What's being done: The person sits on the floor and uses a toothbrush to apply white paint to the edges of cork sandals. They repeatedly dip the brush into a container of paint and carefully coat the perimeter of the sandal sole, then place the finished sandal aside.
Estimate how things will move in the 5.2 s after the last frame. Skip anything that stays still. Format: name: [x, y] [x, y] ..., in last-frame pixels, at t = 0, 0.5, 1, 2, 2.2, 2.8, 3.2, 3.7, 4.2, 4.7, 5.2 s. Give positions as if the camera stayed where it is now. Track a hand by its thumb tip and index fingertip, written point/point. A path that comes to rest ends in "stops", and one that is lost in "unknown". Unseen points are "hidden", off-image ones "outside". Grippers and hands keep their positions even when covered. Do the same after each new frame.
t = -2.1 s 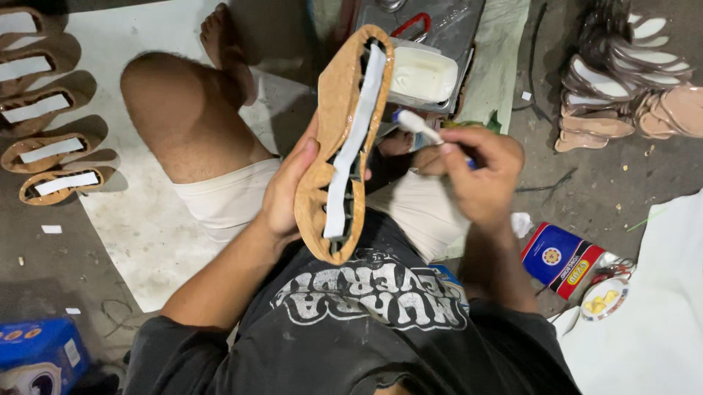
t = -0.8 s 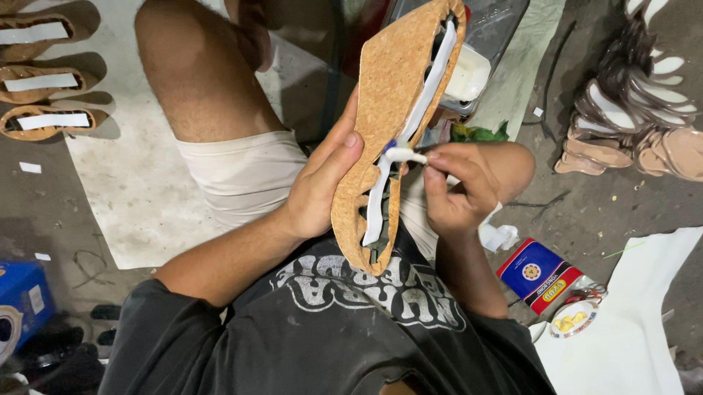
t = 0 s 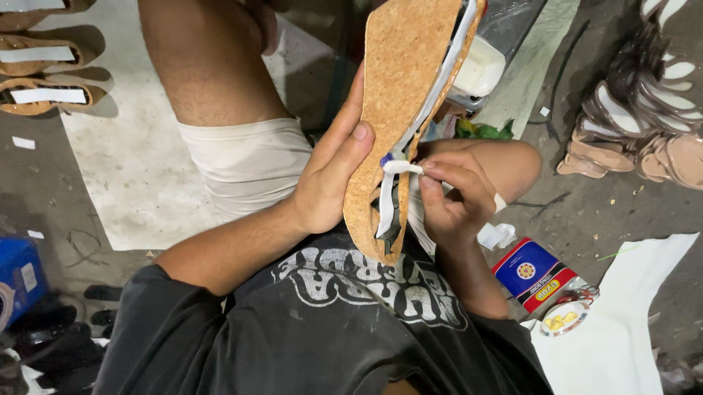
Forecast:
white and blue toothbrush: [420, 170] [426, 169] [417, 199] [401, 187] [489, 93] [482, 131] [410, 175] [421, 171] [419, 170] [411, 181] [437, 142]
cork wedge sandal sole: [409, 118] [408, 114] [406, 116] [374, 94] [364, 85] [374, 81] [420, 97] [422, 109] [421, 111] [418, 112] [415, 113]
left hand: [366, 129]/[371, 68] [370, 132]/[368, 70] [370, 131]/[366, 69] [339, 85]/[376, 71] [325, 81]/[376, 92] [319, 89]/[369, 89] [362, 111]/[390, 70] [366, 119]/[395, 79] [367, 118]/[396, 83] [363, 118]/[392, 83] [355, 114]/[388, 83]
right hand: [428, 171]/[434, 166] [433, 174]/[440, 167] [426, 190]/[429, 184] [435, 174]/[434, 164] [486, 118]/[490, 106] [491, 138]/[494, 130] [422, 179]/[427, 167] [426, 173]/[434, 167] [425, 174]/[432, 169] [421, 181]/[425, 176] [456, 151]/[461, 144]

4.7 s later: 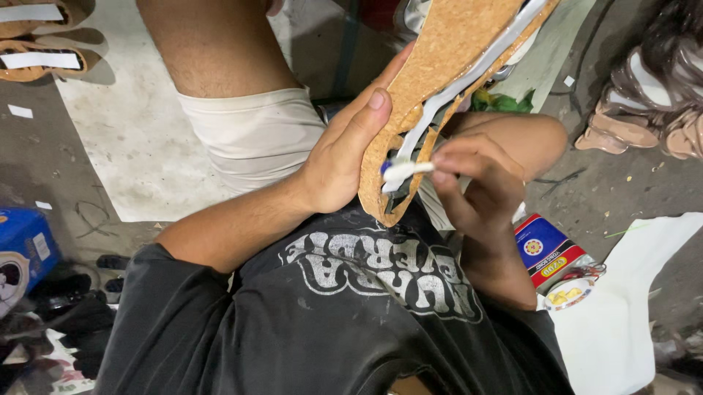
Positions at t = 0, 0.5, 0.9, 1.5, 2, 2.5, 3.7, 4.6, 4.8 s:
white and blue toothbrush: [427, 167] [457, 124] [502, 39] [433, 162] [415, 179] [421, 174] [612, 187] [522, 138] [487, 139]
cork wedge sandal sole: [442, 90] [436, 92] [367, 40] [442, 58] [435, 69] [443, 78] [412, 109] [441, 190] [441, 189]
left hand: [380, 95]/[413, 56] [370, 90]/[407, 56] [296, 56]/[363, 65] [349, 58]/[400, 39] [353, 71]/[407, 54] [358, 73]/[415, 66] [231, 6]/outside [346, 140]/[462, 36] [343, 138]/[461, 35]
right hand: [437, 168]/[442, 162] [477, 135]/[484, 128] [511, 51]/[515, 41] [443, 167]/[447, 157] [426, 171]/[430, 165] [433, 174]/[439, 170] [550, 193]/[627, 111] [524, 129]/[546, 133] [512, 135]/[528, 135]

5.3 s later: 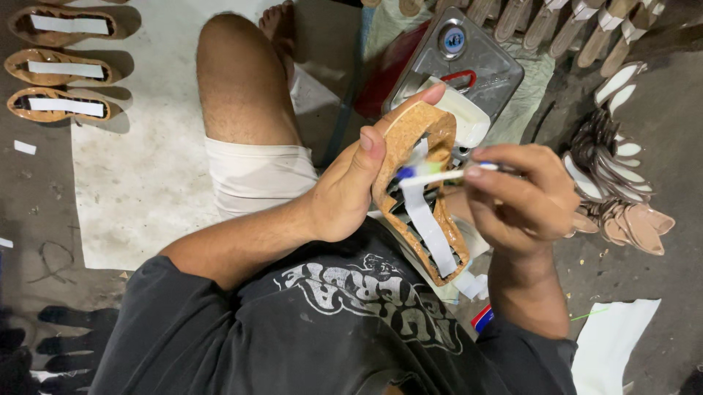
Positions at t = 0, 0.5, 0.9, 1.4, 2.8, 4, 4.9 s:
white and blue toothbrush: [454, 174] [459, 164] [491, 150] [672, 225] [526, 157] [486, 137] [603, 147]
cork wedge sandal sole: [421, 193] [431, 195] [434, 198] [394, 119] [366, 43] [77, 232] [128, 133]
left hand: [368, 135]/[428, 96] [374, 142]/[434, 102] [371, 146]/[430, 98] [370, 206]/[383, 99] [368, 136]/[360, 69] [125, 202]/[119, 214] [265, 115]/[270, 121]
right hand: [464, 171]/[469, 167] [470, 165]/[480, 158] [501, 162]/[512, 152] [601, 208]/[605, 196] [407, 149]/[465, 138] [428, 147]/[458, 144] [536, 138]/[562, 138]

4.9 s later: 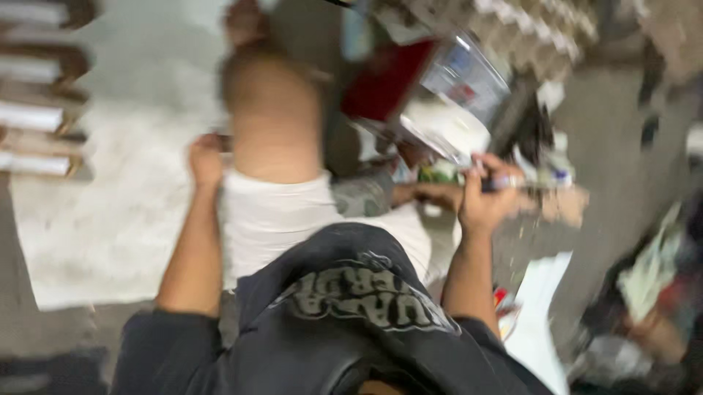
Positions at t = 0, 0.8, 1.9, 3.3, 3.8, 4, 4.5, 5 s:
white and blue toothbrush: [522, 183] [494, 190] [542, 250] [460, 197] [476, 200] [473, 200] [467, 224] [466, 230]
cork wedge sandal sole: hidden hidden [534, 178] [438, 225] [445, 229] [451, 229] [460, 224] [465, 220]
left hand: [218, 124]/[222, 129] [216, 110]/[185, 80] [513, 209]/[503, 141] [435, 183]/[441, 198] [444, 190]/[447, 197] [453, 192]/[453, 195] [465, 191]/[461, 185] [461, 189]/[463, 187]
right hand: [474, 170]/[493, 173] [476, 178]/[477, 178] [504, 252]/[524, 245] [464, 207]/[469, 198] [478, 206]/[487, 201] [477, 207]/[486, 203] [475, 220]/[480, 215] [478, 222]/[483, 217]

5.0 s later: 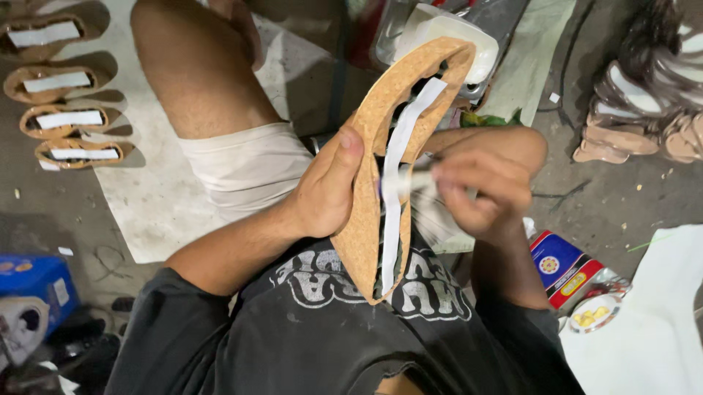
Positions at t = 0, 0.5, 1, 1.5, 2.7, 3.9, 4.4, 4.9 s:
white and blue toothbrush: [426, 179] [455, 192] [474, 61] [421, 159] [431, 156] [438, 175] [479, 70] [416, 175]
cork wedge sandal sole: [393, 170] [360, 127] [340, 116] [378, 115] [397, 128] [342, 99] [342, 78] [370, 91]
left hand: [350, 133]/[404, 121] [308, 80]/[378, 100] [309, 106]/[344, 108] [346, 118]/[361, 83] [373, 144]/[378, 90] [310, 93]/[336, 85] [305, 97]/[328, 75] [344, 118]/[334, 62]
right hand: [447, 164]/[448, 157] [474, 182]/[474, 174] [481, 73]/[484, 66] [432, 166]/[433, 155] [442, 159]/[446, 150] [445, 162]/[449, 163] [487, 82]/[492, 76] [424, 178]/[426, 166]

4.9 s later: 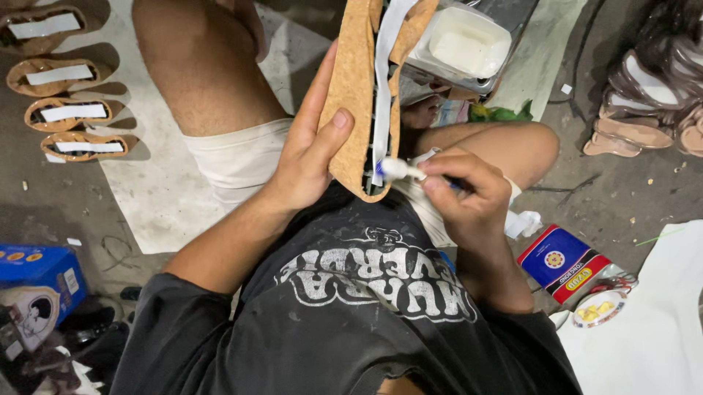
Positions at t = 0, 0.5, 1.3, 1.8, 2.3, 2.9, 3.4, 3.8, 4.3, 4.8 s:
white and blue toothbrush: [420, 174] [412, 181] [418, 171] [419, 173] [548, 86] [498, 107] [419, 153] [417, 156] [431, 144] [431, 133]
cork wedge sandal sole: [375, 86] [368, 90] [371, 95] [372, 95] [324, 85] [316, 84] [361, 139] [359, 144] [355, 151] [359, 157]
left hand: [347, 115]/[338, 54] [347, 117]/[334, 56] [348, 119]/[339, 57] [346, 117]/[343, 59] [329, 119]/[297, 48] [270, 113]/[284, 35] [324, 177]/[349, 83] [323, 183]/[350, 83] [314, 179]/[352, 81] [310, 173]/[356, 77]
right hand: [428, 178]/[430, 165] [423, 179]/[430, 171] [431, 170]/[437, 163] [429, 168]/[435, 161] [536, 104]/[543, 91] [512, 110]/[515, 100] [432, 157]/[437, 145] [427, 157]/[436, 146] [439, 144]/[448, 133] [438, 136]/[449, 120]

